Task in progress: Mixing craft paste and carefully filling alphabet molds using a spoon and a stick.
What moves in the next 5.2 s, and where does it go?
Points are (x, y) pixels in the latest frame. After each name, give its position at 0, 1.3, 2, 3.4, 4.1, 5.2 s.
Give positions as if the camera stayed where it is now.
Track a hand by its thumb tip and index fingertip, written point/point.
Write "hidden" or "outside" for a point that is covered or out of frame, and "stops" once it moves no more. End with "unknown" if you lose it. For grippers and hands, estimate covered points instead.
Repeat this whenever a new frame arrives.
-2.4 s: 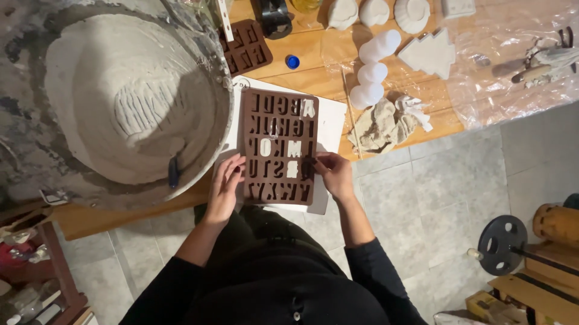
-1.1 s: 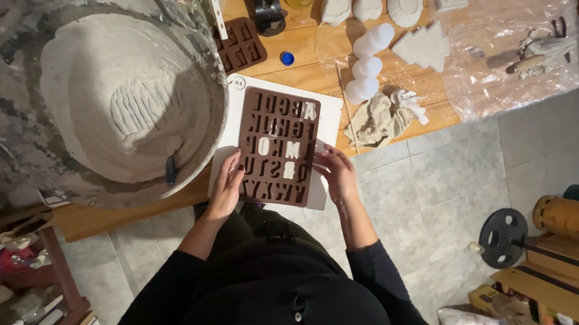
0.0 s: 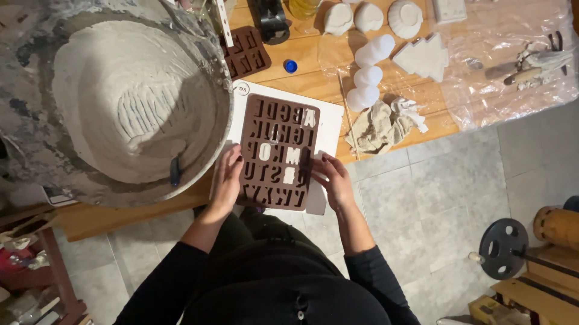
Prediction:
thin wooden stick: (348, 116) (315, 154) (315, 154) stops
left hand: (237, 160)/(236, 146) (258, 188)/(246, 152) (265, 206)/(249, 153) stops

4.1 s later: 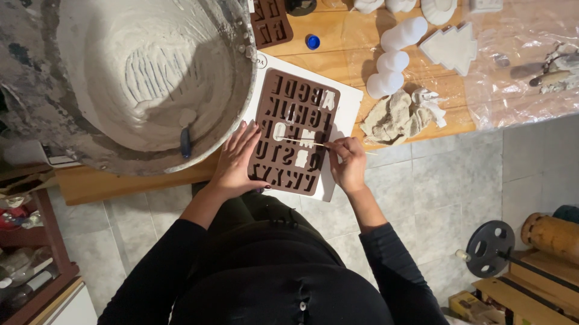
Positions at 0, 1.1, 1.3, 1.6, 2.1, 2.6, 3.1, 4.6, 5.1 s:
thin wooden stick: (330, 145) (332, 143) (328, 149) (332, 148) (353, 159) (352, 171) (361, 167) (356, 167) (355, 168)
left hand: (269, 186)/(258, 129) (271, 186)/(260, 130) (271, 186)/(260, 131) (268, 187)/(259, 131) (266, 190)/(259, 132) (266, 191)/(258, 132) (268, 178)/(261, 138) (261, 189)/(249, 142) (261, 189)/(250, 142)
right hand: (333, 149)/(327, 143) (335, 146)/(329, 141) (334, 152)/(328, 146) (338, 151)/(336, 146) (361, 165)/(361, 161) (347, 172)/(346, 167) (359, 167)/(357, 163) (344, 167)/(343, 162) (344, 168)/(343, 163)

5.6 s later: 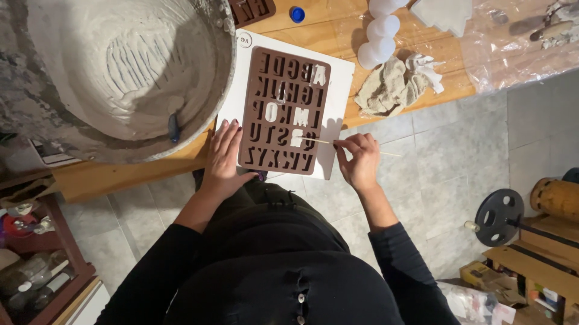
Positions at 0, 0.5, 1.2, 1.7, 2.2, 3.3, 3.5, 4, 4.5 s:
thin wooden stick: (349, 146) (355, 144) (338, 111) (326, 89) (323, 88) (340, 13) (213, 3) (219, 42) (371, 72)
right hand: (338, 148)/(336, 142) (342, 145)/(339, 140) (336, 118)/(333, 114) (321, 114)/(315, 112) (325, 108)/(310, 109) (317, 40)/(314, 34) (222, 18)/(209, 11) (200, 50)/(208, 46) (354, 85)/(346, 81)

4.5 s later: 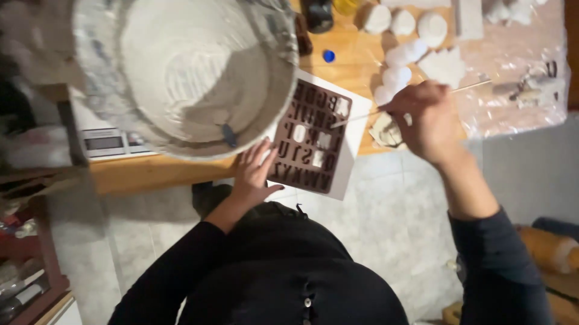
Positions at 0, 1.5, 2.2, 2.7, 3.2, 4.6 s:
thin wooden stick: (407, 105) (350, 118) (331, 52) (282, 47) (351, 151) (345, 150)
left hand: (282, 188)/(276, 147) (281, 184)/(275, 144) (285, 182)/(276, 145) (285, 185)/(277, 146) (278, 184)/(269, 142) (272, 180)/(266, 139)
right hand: (390, 114)/(385, 109) (346, 132)/(338, 134) (319, 61)/(303, 52) (269, 66)/(276, 67) (338, 162)/(339, 162) (331, 159)/(334, 161)

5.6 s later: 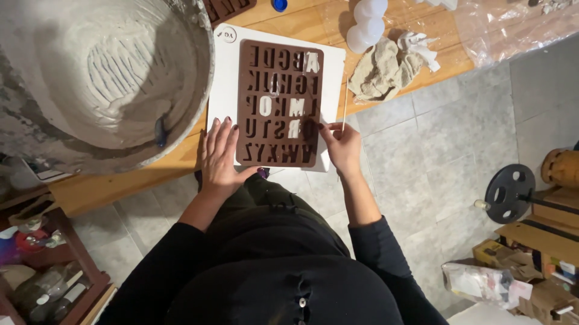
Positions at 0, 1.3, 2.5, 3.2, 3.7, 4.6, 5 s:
thin wooden stick: (345, 113) (337, 102) (348, 105) (353, 78) (345, 114) (282, 111) (258, 95)
left hand: (257, 168)/(236, 128) (246, 134)/(234, 110) (242, 112)/(239, 104) (248, 133)/(236, 103) (281, 156)/(284, 145) (255, 150)/(261, 143) (239, 145)/(240, 126)
right hand: (320, 128)/(324, 131) (318, 109)/(320, 115) (326, 108)/(334, 107) (357, 82)/(355, 77) (338, 124)/(339, 122) (291, 151)/(292, 131) (266, 136)/(269, 112)

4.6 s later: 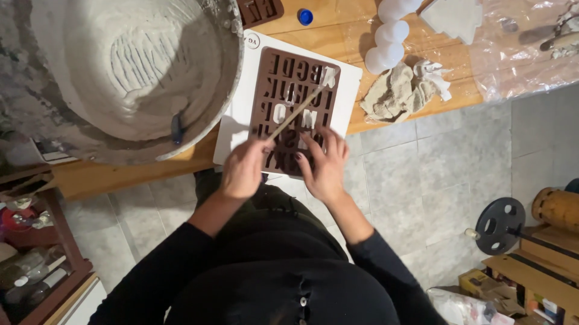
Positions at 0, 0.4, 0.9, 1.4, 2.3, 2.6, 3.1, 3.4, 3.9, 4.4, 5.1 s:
thin wooden stick: (294, 115) (273, 97) (274, 97) (273, 94) (261, 90) (278, 81) (339, 143) (352, 143) (364, 146) (416, 185) (369, 124)
left hand: (263, 150)/(270, 144) (247, 143)/(251, 125) (248, 143)/(254, 130) (248, 143)/(253, 128) (243, 141)/(247, 125) (253, 139)/(258, 123) (288, 164)/(287, 157) (279, 153)/(279, 129) (284, 145)/(282, 114) (379, 136)/(386, 112) (252, 138)/(251, 112)
right hand: (298, 155)/(302, 135) (276, 138)/(281, 115) (275, 135)/(282, 112) (340, 125)/(343, 106) (373, 124)/(381, 124) (338, 145)/(342, 136) (312, 159)/(303, 162) (331, 154)/(320, 159) (342, 157)/(331, 161) (393, 186)/(383, 190) (343, 143)/(335, 137)

